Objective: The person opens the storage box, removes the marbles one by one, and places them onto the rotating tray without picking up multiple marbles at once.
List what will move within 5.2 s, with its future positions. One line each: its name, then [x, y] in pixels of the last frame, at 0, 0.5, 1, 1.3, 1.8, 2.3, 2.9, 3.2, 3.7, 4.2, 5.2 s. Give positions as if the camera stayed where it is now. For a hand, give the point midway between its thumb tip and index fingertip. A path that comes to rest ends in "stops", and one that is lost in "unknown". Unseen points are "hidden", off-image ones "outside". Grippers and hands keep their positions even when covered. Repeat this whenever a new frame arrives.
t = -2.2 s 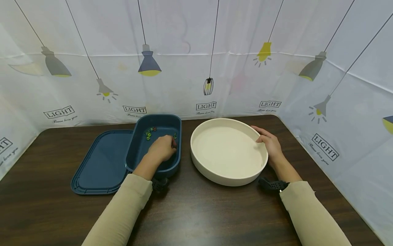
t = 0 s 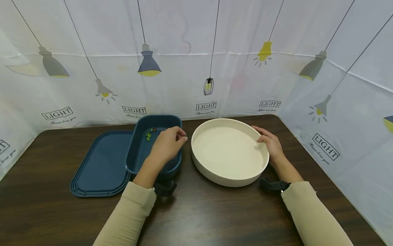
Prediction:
left hand: [191, 137] [194, 138] [198, 140] [199, 141] [203, 143] [204, 145] stops

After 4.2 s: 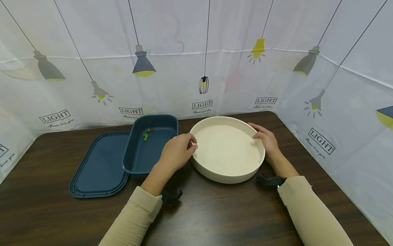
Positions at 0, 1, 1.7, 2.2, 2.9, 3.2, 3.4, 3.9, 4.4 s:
left hand: [201, 145] [201, 146] [202, 146] [202, 146] [202, 146] [202, 146] [202, 145] [206, 146] [215, 148]

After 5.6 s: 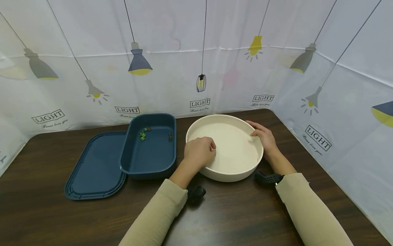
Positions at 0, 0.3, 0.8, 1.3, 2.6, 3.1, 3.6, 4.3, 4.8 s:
left hand: [218, 150] [217, 151] [220, 147] [181, 125] [176, 140] [176, 136] [185, 119] [222, 132] [224, 143]

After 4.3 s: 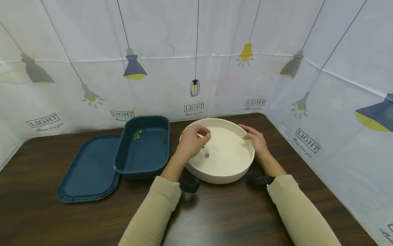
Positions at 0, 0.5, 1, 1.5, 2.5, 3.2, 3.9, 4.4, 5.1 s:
left hand: [214, 135] [217, 145] [214, 148] [214, 144] [169, 133] [170, 140] [171, 139] [170, 138] [172, 144]

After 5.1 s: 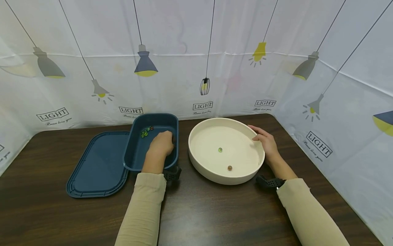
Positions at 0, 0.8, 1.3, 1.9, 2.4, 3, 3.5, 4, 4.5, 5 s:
left hand: [180, 143] [177, 143] [183, 133] [201, 136] [208, 142] [210, 146] stops

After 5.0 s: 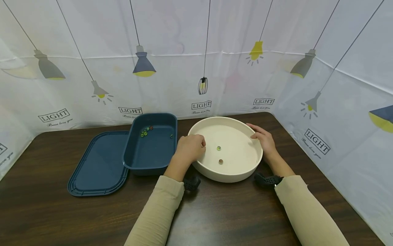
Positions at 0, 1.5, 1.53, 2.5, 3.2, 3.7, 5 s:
left hand: [209, 146] [208, 138] [208, 137] [168, 125] [175, 134] [176, 136] [178, 149]

